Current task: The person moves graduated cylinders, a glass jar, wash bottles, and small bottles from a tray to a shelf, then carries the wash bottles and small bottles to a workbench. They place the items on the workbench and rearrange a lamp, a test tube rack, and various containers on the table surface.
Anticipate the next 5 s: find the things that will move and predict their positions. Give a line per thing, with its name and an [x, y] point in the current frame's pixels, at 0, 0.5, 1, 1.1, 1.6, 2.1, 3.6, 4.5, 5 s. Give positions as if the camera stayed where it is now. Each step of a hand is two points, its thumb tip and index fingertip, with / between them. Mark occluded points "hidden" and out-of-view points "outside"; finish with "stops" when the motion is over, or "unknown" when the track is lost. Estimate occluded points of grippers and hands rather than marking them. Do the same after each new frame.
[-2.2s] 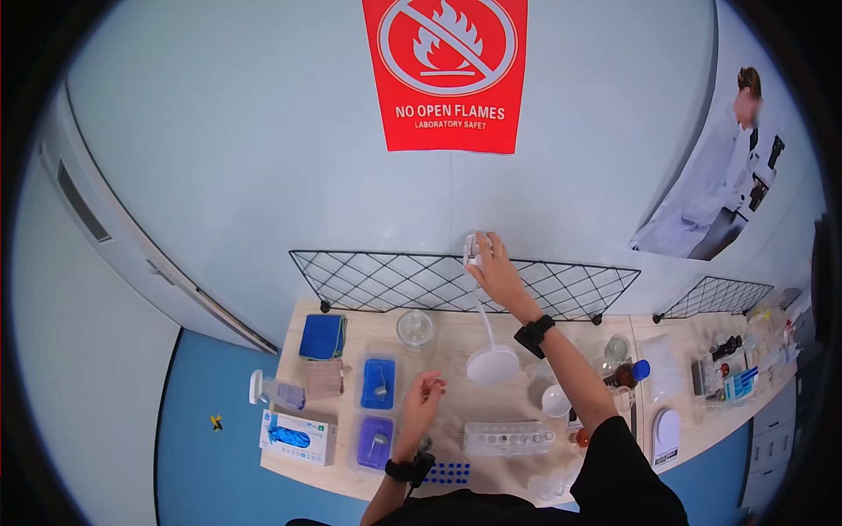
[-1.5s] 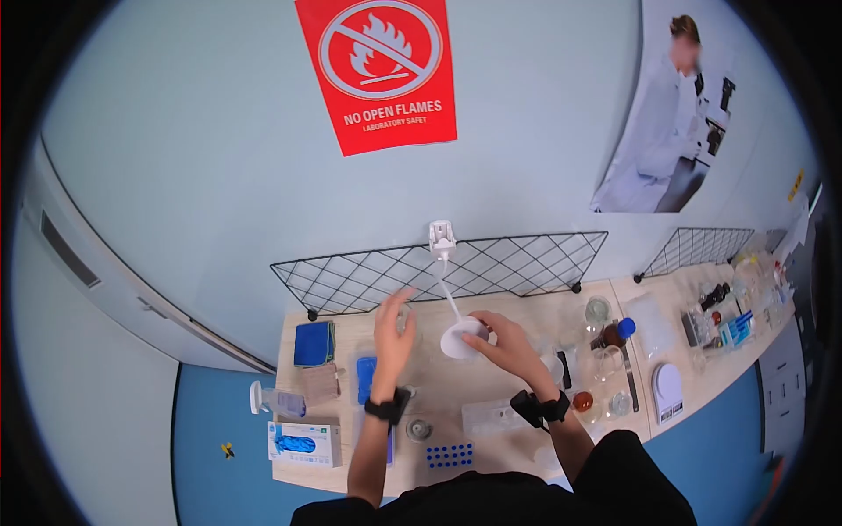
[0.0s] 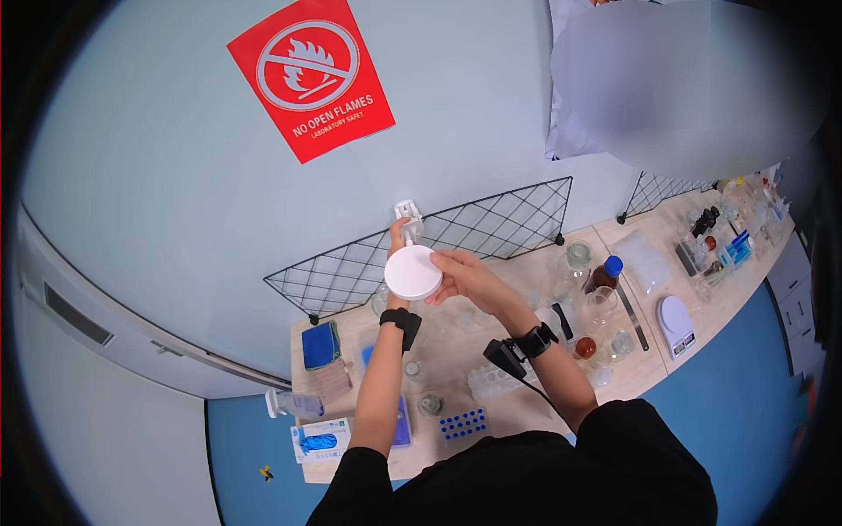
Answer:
left hand: [416, 252]/[410, 232] [407, 278]/[391, 260] [411, 493]/[405, 486] [412, 521]/[407, 515] outside unknown
right hand: [433, 255]/[419, 266] [529, 320]/[510, 328] [517, 372]/[511, 378] [496, 393]/[491, 399] outside outside unknown

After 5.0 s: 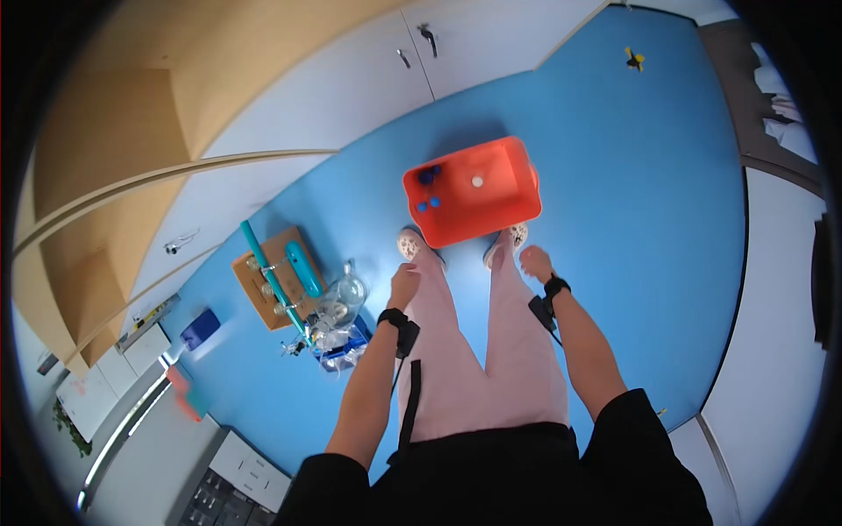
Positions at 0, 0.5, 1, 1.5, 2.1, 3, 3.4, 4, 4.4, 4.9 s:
glass flask with two blue-bulb pipettes: [429, 200] [429, 200] [429, 200] [432, 205] [428, 304] outside outside outside outside outside
clear flask with white stopper: [475, 183] [475, 183] [475, 183] [479, 181] [543, 243] [448, 520] outside outside outside outside
left hand: [417, 274]/[413, 267] [444, 233]/[434, 230] [443, 198]/[429, 204] [439, 199]/[431, 199] [444, 296]/[425, 283] outside outside outside outside outside
right hand: [517, 258]/[518, 256] [498, 208]/[500, 194] [478, 191]/[475, 176] [485, 194]/[484, 182] [550, 255]/[557, 238] [445, 511]/[430, 514] outside outside outside outside

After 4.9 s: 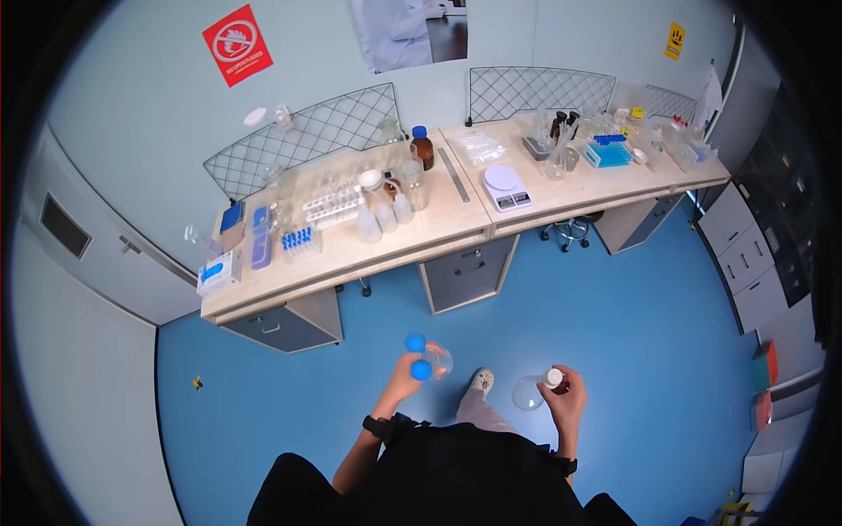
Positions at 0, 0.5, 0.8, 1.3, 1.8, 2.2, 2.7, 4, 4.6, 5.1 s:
glass flask with two blue-bulb pipettes: [429, 359] [449, 211] [441, 181] [438, 169] stops
clear flask with white stopper: [538, 387] [560, 242] [549, 190] [531, 158] [542, 151] [563, 164] [574, 170] [566, 167] stops
clear glass jar with lid: [391, 135] [391, 135] [391, 135] [391, 135] [391, 135] [391, 135] [391, 135] [391, 135] [379, 122] [351, 105]
large brown bottle with blue cap: [422, 150] [422, 150] [422, 150] [422, 150] [422, 150] [422, 150] [422, 150] [422, 150] [419, 149] [401, 147]
left hand: [446, 371]/[440, 356] [460, 225]/[453, 216] [454, 194]/[447, 186] [447, 183]/[440, 176] [443, 189]/[429, 183] [466, 214]/[457, 215] [488, 197]/[482, 198] [391, 134]/[386, 114] [380, 124]/[375, 112] [353, 108]/[346, 95]
right hand: [543, 385]/[558, 368] [565, 244]/[573, 230] [554, 193]/[561, 182] [536, 161]/[540, 150] [544, 155]/[548, 145] [567, 168]/[572, 159] [577, 175]/[582, 166] [486, 153]/[485, 147] [419, 141]/[414, 129] [398, 140]/[396, 128]

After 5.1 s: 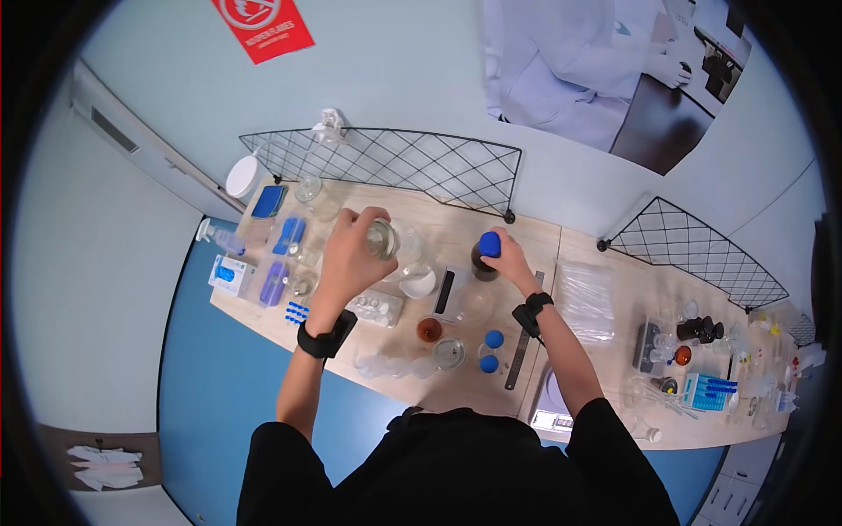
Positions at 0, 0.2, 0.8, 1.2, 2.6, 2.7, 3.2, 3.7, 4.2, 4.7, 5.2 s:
clear glass jar with lid: [391, 242] [357, 281] [313, 420] [349, 498] outside outside outside outside outside outside outside
clear plastic beaker with handle: [474, 300] [474, 300] [529, 293] [584, 348] outside outside outside outside outside outside outside
left hand: [388, 258]/[385, 219] [348, 292]/[338, 251] [306, 443]/[277, 417] [345, 517]/[315, 507] outside outside outside outside outside outside outside
right hand: [482, 259]/[490, 234] [485, 272]/[504, 261] [544, 285]/[540, 290] [620, 343]/[612, 331] outside outside outside outside outside outside outside

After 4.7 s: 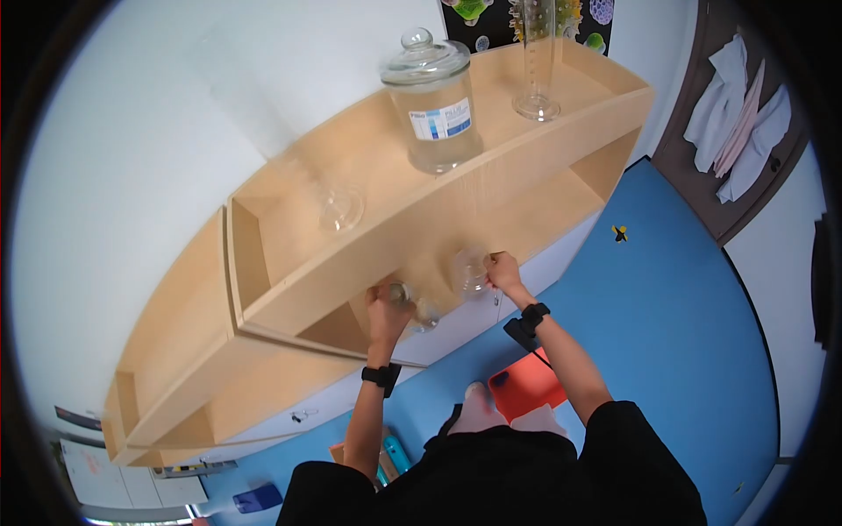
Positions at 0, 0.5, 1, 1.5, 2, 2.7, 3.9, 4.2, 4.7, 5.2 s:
clear glass jar with lid: [414, 304] [406, 286] [404, 280] [411, 273] [411, 273] [411, 273] [411, 273] hidden hidden hidden
clear plastic beaker with handle: [471, 272] [460, 254] [467, 248] [454, 239] [454, 239] [454, 239] [454, 239] hidden hidden hidden
medium dark bottle with blue cap: [500, 375] [500, 375] [500, 375] [500, 375] [500, 375] [498, 379] [587, 392] [600, 435] outside outside
small dark bottle with blue cap: [505, 369] [505, 369] [505, 369] [505, 369] [505, 369] [504, 370] [635, 416] [627, 498] outside outside
left hand: [408, 304]/[388, 274] [399, 277]/[389, 267] [408, 277]/[372, 271] [418, 297]/[385, 301] [501, 388]/[497, 381] [500, 378]/[496, 377] [584, 403]/[582, 383] [589, 442]/[604, 424] outside outside
right hand: [484, 256]/[481, 265] [470, 237]/[470, 246] [483, 258]/[488, 246] [508, 276]/[508, 267] [535, 396]/[532, 394] [504, 375]/[504, 368] [622, 423]/[632, 419] [617, 497]/[622, 498] outside outside

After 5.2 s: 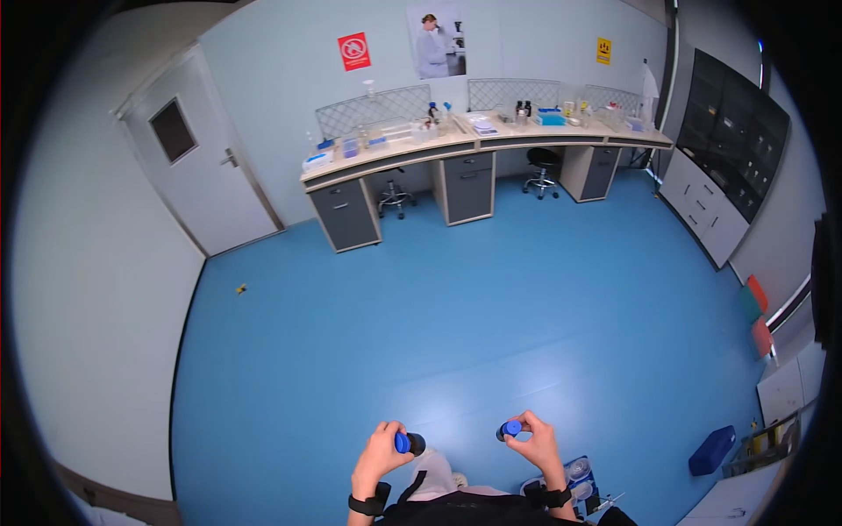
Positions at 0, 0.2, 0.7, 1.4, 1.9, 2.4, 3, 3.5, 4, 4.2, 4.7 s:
medium dark bottle with blue cap: [409, 443] [420, 384] [421, 242] [438, 159] [419, 126] [413, 92] [436, 119] stops
small dark bottle with blue cap: [509, 430] [509, 373] [493, 234] [483, 148] [465, 124] [482, 109] [450, 117] [441, 128] stops
left hand: [409, 454]/[401, 434] [419, 391]/[416, 374] [419, 249]/[418, 239] [438, 163]/[435, 157] [420, 130]/[418, 125] [413, 94]/[412, 90] [435, 121]/[437, 119] [437, 124]/[438, 120] [432, 110]/[424, 112] stops
right hand: [507, 436]/[514, 426] [508, 376]/[515, 369] [492, 240]/[498, 236] [482, 151]/[488, 150] [465, 127]/[469, 126] [483, 110]/[487, 110] [450, 118]/[451, 117] [443, 129]/[440, 128] [447, 120]/[446, 120] [442, 115]/[441, 113] [440, 120]/[437, 116]

